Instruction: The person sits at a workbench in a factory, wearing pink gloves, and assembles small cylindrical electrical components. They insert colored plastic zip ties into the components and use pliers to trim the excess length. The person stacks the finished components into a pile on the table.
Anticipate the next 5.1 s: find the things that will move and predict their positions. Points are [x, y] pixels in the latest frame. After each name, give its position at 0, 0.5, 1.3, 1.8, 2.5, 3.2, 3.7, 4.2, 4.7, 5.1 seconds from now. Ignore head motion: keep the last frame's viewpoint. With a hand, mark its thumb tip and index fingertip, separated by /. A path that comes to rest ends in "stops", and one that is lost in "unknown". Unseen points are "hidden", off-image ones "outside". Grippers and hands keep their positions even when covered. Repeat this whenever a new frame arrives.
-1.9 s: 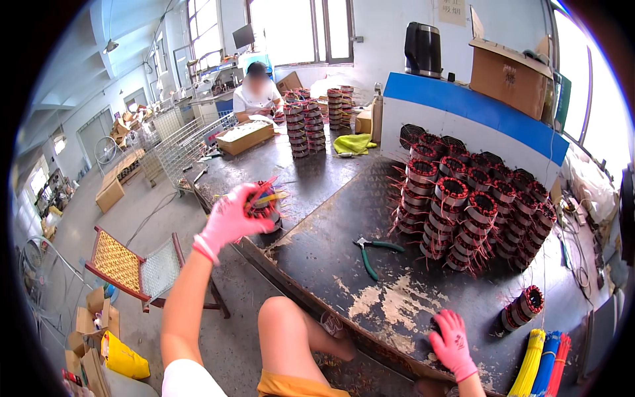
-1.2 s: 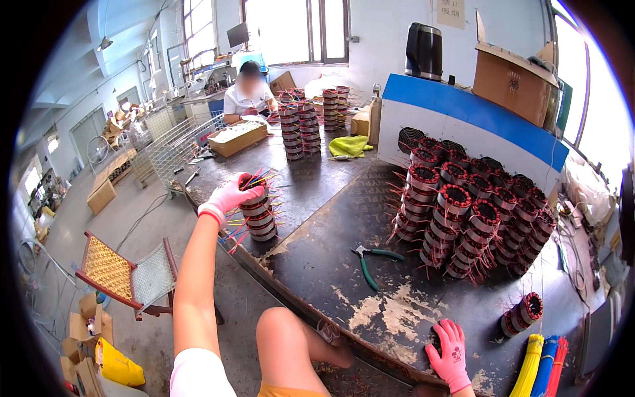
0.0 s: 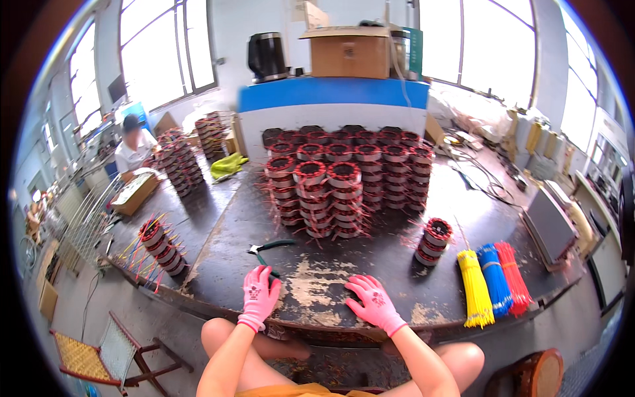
ring stator with red windings: [439, 230] [439, 230] [425, 239] [348, 308] [345, 309] stops
yellow lead wire: hidden hidden hidden hidden hidden hidden [475, 295] [305, 315] [321, 309] [322, 312]
right hand: [348, 302]/[349, 285] [347, 295]/[347, 283] [414, 260]/[420, 248] [373, 320]/[371, 303] [375, 286]/[388, 266] [427, 290]/[434, 292] [484, 324]/[473, 336] [368, 355]/[376, 358] [358, 333]/[362, 330] [358, 308]/[357, 316]

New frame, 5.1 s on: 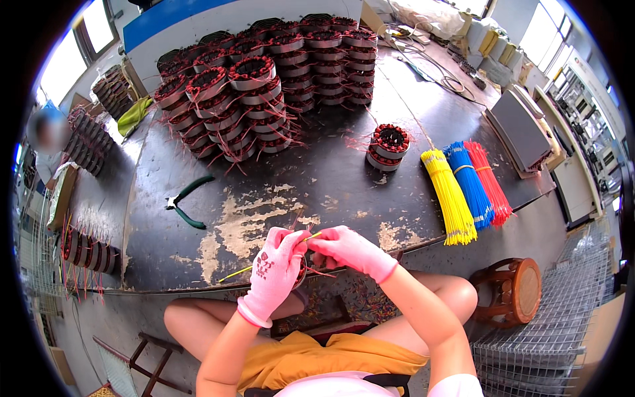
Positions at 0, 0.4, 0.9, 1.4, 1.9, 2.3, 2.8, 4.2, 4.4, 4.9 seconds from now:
left hand: [299, 250]/[305, 233] [303, 249]/[302, 238] [311, 259]/[312, 250] [317, 262]/[316, 253] [317, 264]/[316, 255] [314, 261]/[315, 253] [316, 264]/[314, 258] [318, 265]/[319, 259] stops
right hand: [313, 243]/[315, 251] [319, 246]/[316, 248] [330, 252]/[326, 244] [326, 248]/[324, 244] [329, 259]/[324, 237] [329, 261]/[326, 252] [330, 259]/[334, 248] [331, 262]/[331, 257] [334, 265]/[333, 267] [330, 261]/[329, 265]

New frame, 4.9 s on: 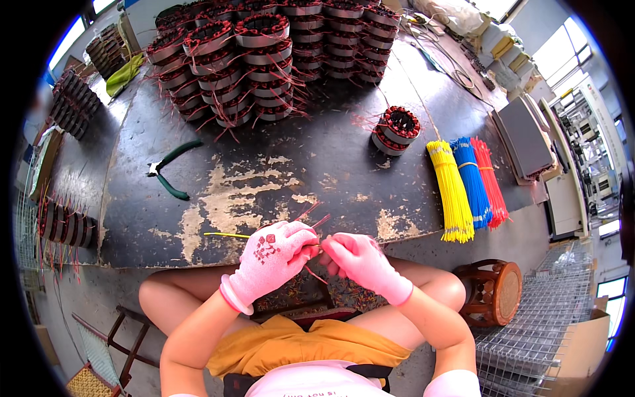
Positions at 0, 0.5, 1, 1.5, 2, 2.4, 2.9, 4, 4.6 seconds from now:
ring stator with red windings: [280, 252] [280, 252] [280, 252] [280, 252] [280, 252] [277, 250] [268, 247] [262, 245] [281, 253]
yellow lead wire: [263, 238] [262, 239] [262, 238] [260, 238] [254, 247] [268, 241] [263, 235] [252, 236] [257, 241]
blue lead wire: hidden hidden hidden hidden hidden hidden [468, 184] [470, 184] [485, 195]
left hand: [308, 250]/[312, 243] [309, 250]/[313, 243] [308, 249]/[313, 244] [308, 246]/[310, 241] [280, 237]/[287, 220] [281, 216]/[284, 218] [282, 210]/[281, 215] [284, 212]/[284, 209] [300, 215]/[304, 187]
right hand: [323, 246]/[321, 249] [326, 249]/[324, 254] [327, 239]/[319, 250] [350, 238]/[354, 239] [307, 240]/[319, 245] [411, 231]/[408, 234] [474, 219]/[472, 232] [482, 213]/[483, 219] [494, 232]/[488, 243]

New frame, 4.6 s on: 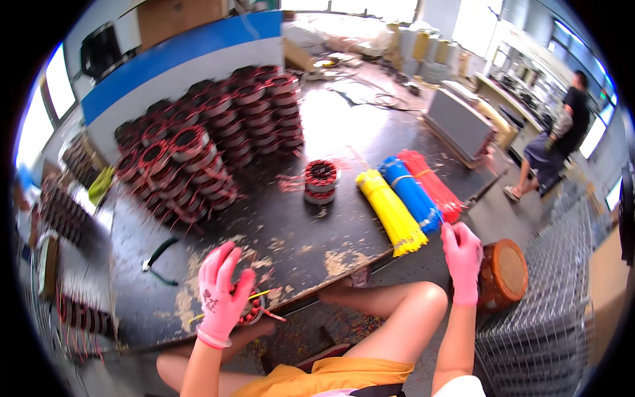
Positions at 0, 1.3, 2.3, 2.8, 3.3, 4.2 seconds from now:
blue lead wire: [418, 199] [236, 300] [235, 300] [235, 302] [238, 300] [240, 300]
left hand: [254, 276]/[247, 255] [269, 292]/[265, 284] [275, 296]/[272, 288] [276, 297]/[273, 290] stops
right hand: [440, 228]/[440, 240] [283, 288]/[281, 282] [286, 293]/[277, 277] [289, 295]/[282, 283] [286, 291]/[283, 278] [290, 288]/[285, 278]

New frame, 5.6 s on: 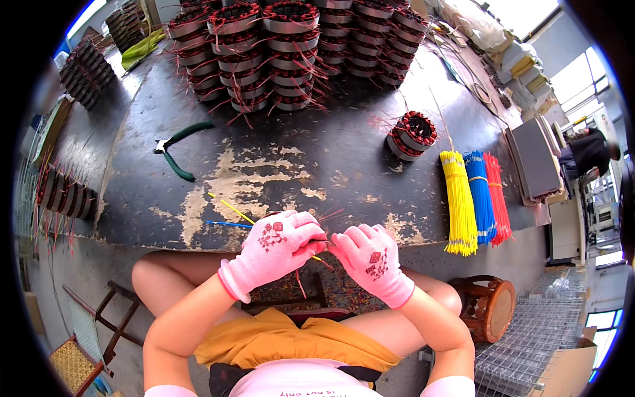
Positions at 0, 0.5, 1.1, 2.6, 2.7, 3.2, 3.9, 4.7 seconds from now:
blue lead wire: [267, 229] [259, 238] [276, 240] [269, 238] stops
red lead wire: hidden hidden [498, 205] [508, 211] [478, 232] [252, 237] [263, 233] [265, 233]
left hand: [318, 248]/[319, 239] [290, 229]/[300, 214] [291, 230]/[300, 218] [299, 232]/[304, 206] [322, 244]/[330, 218] [286, 216]/[293, 204] [301, 225]/[310, 207] [303, 228]/[308, 217]
right hand: [339, 247]/[342, 239] [315, 238]/[325, 244] [501, 241]/[505, 243] [510, 250]/[510, 255] [478, 255]/[482, 257] [316, 226]/[319, 227] [330, 229]/[329, 222] [331, 233]/[331, 226]

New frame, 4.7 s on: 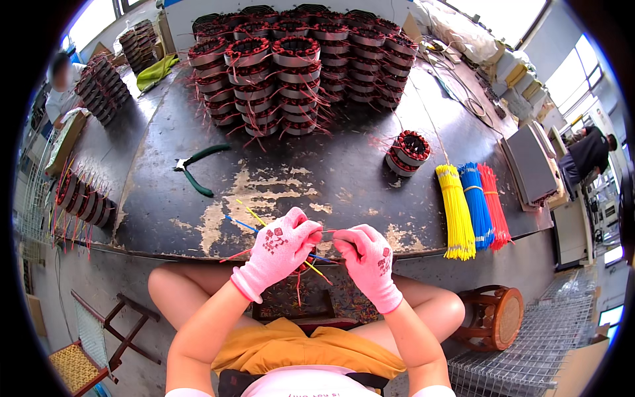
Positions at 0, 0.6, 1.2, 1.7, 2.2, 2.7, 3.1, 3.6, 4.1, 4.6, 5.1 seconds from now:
left hand: [313, 238]/[317, 228] [314, 240]/[316, 232] [321, 247]/[318, 236] [323, 248]/[322, 241] [323, 247]/[324, 241] [323, 247]/[321, 242] [320, 248]/[322, 244] [323, 248]/[322, 244] [322, 249]/[323, 245] [324, 251]/[323, 244] [315, 250]/[317, 248]
right hand: [337, 242]/[337, 236] [333, 236]/[331, 229] [332, 232]/[330, 227] [331, 228]/[327, 230] [331, 248]/[330, 236] [335, 250]/[333, 237] [337, 250]/[341, 224] [337, 253]/[338, 242] [335, 249]/[338, 235] [338, 255]/[339, 243] [352, 262]/[363, 255]

